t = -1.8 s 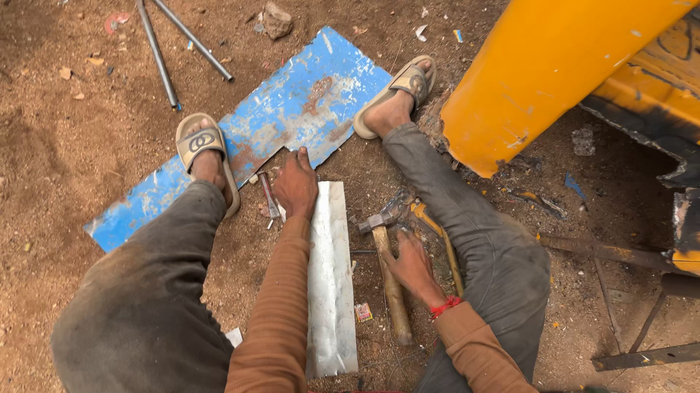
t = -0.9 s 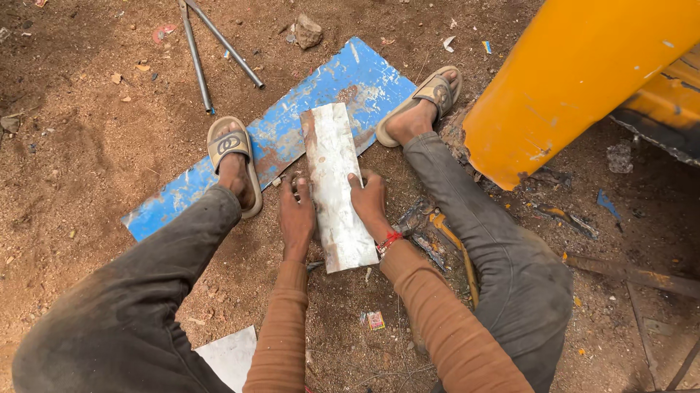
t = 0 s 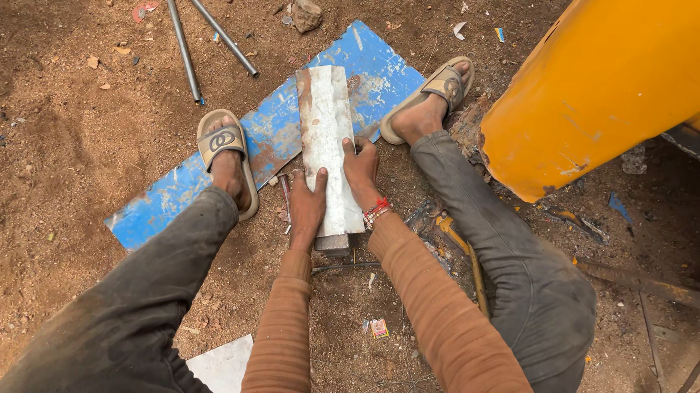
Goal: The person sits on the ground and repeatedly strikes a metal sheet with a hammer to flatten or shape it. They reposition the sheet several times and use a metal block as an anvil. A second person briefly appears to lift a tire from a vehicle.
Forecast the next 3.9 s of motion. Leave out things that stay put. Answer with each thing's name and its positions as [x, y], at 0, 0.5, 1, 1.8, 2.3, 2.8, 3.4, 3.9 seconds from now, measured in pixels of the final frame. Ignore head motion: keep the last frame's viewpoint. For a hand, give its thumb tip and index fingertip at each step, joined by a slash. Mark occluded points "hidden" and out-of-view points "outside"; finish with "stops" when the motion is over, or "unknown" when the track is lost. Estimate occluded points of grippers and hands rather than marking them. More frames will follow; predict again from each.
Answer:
metal strip, silver with a blue painted side: [329, 151] [328, 152] [332, 145] [333, 147] [326, 148] [328, 165] [324, 178] [323, 174]
hammer with wooden handle: [421, 299] [421, 299] [423, 298] outside [434, 298] [415, 309] [391, 292] [383, 283]
left hand: [325, 168]/[302, 169] [324, 172]/[304, 171] [325, 168]/[302, 168] [328, 170]/[306, 169] [325, 176]/[295, 168] [324, 195]/[278, 175] [320, 201]/[278, 183] [295, 175]/[268, 178]
right hand: [346, 140]/[348, 142] [396, 220]/[408, 213] [399, 275]/[409, 273] [488, 297]/[521, 296] [407, 278]/[414, 259] [386, 278]/[392, 259] [378, 286]/[398, 251] [373, 285]/[392, 251]

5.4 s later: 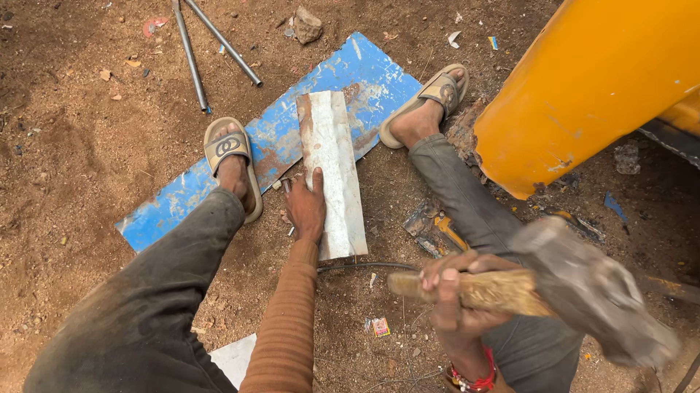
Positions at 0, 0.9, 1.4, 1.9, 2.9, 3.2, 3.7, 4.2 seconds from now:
metal strip, silver with a blue painted side: [332, 175] [337, 195] [336, 203] [337, 205] [341, 218] [346, 220] [337, 228] [337, 233]
hammer with wooden handle: [525, 293] [410, 261] [399, 265] [404, 253] [401, 268] [400, 278] [404, 262] [404, 262]
left hand: [319, 169]/[304, 176] [330, 197]/[307, 195] [323, 165]/[307, 176] [321, 172]/[308, 185] [316, 186]/[300, 179] [329, 162]/[321, 171] [313, 172]/[305, 176] [318, 158]/[304, 168]
right hand: [447, 282]/[469, 276] [392, 264]/[398, 251] [384, 264]/[393, 249] [388, 256]/[399, 231] [390, 263]/[393, 256] [388, 274]/[402, 263] [355, 265]/[355, 268] [356, 266]/[358, 271]

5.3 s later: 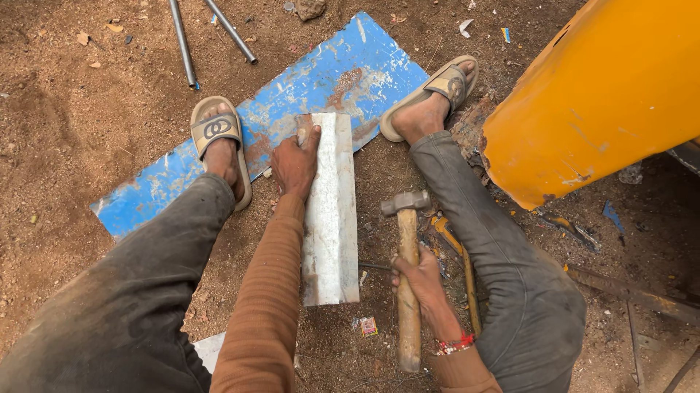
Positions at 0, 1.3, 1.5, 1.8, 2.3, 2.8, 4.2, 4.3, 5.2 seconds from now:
metal strip, silver with a blue painted side: [329, 209] [338, 152] [333, 162] [334, 169] [327, 170] [303, 209] [350, 175] [344, 178] hidden
hammer with wooden handle: [408, 271] [520, 350] [392, 286] [461, 288] [423, 308] [396, 316] [390, 313] stops
rectangular metal anvil block: hidden [341, 217] [341, 217] [341, 217] [341, 217] [341, 217] [281, 242] [276, 242] [300, 255]
left hand: [319, 130]/[305, 157] [334, 76]/[313, 97] [336, 82]/[314, 100] [337, 101]/[318, 114] [305, 104]/[299, 129] [292, 140]/[288, 160] [221, 223]/[230, 222] [219, 223]/[223, 234] [236, 224]/[248, 238]
right hand: [392, 261]/[399, 251] [466, 344]/[462, 343] [380, 312]/[388, 305] [427, 317]/[433, 308] [409, 331]/[417, 323] [387, 308]/[399, 280] [402, 202]/[402, 196] [398, 207]/[399, 199] [315, 207]/[318, 214]

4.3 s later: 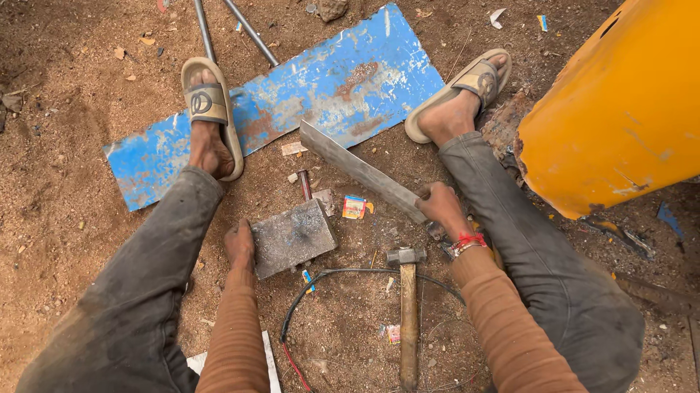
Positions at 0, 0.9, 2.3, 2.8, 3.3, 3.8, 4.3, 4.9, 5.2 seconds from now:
metal strip, silver with a blue painted side: [362, 172] hidden hidden hidden hidden [398, 150] [356, 153] [375, 132] [382, 134]
rectangular metal anvil block: [292, 239] [307, 254] hidden hidden hidden [350, 248] [352, 260] stops
left hand: [245, 221]/[251, 231] [259, 222]/[272, 235] [272, 192]/[274, 205] unknown
right hand: [420, 201]/[422, 193] [336, 204]/[341, 211] unknown

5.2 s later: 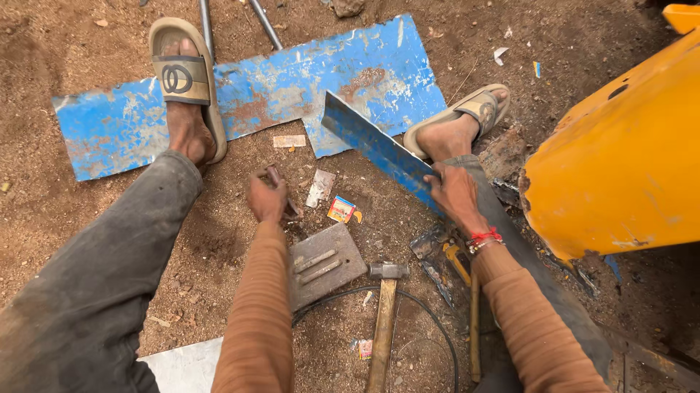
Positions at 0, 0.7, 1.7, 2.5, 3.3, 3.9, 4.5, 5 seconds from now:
metal strip, silver with a blue painted side: [383, 153] [367, 233] [371, 224] [378, 242] [389, 237] [389, 231] [385, 231] [390, 240]
hammer with wooden handle: [384, 324] [384, 324] [384, 324] [384, 324] [384, 324] [384, 324] [384, 324] [402, 333]
steel chisel: [283, 191] [273, 228] [301, 239] [301, 259] [313, 280] [338, 280] [336, 276] [336, 295]
left hand: [282, 185]/[265, 176] [268, 203]/[259, 194] [314, 245]/[297, 228] [306, 255]/[297, 242] [322, 265]/[308, 250] [327, 274]/[328, 252] [321, 273]/[318, 246] [328, 277]/[328, 250]
right hand: [428, 176]/[433, 176] [406, 216]/[401, 201] [405, 191]/[395, 173] [389, 238]/[392, 234] [394, 235]/[399, 231] [389, 236]/[393, 231] [387, 237]/[390, 236] [390, 308]/[410, 301]

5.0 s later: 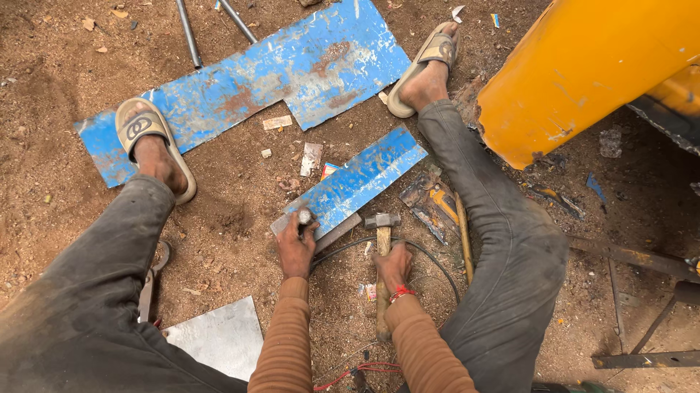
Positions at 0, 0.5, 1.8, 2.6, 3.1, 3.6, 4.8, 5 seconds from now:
hammer with wooden handle: [384, 271] [382, 276] [367, 304] [367, 304] [367, 304] [377, 302] [374, 274] [380, 290]
steel chisel: [304, 221] [304, 216] [302, 211] [292, 205] [308, 207] [313, 211] [315, 201] [314, 204]
right hand: [373, 253]/[392, 246] [373, 254]/[378, 246] [373, 212]/[380, 211] [359, 192]/[364, 194] [365, 212]/[379, 207] [363, 281]/[376, 277] [360, 265]/[364, 259] [361, 269]/[369, 271]

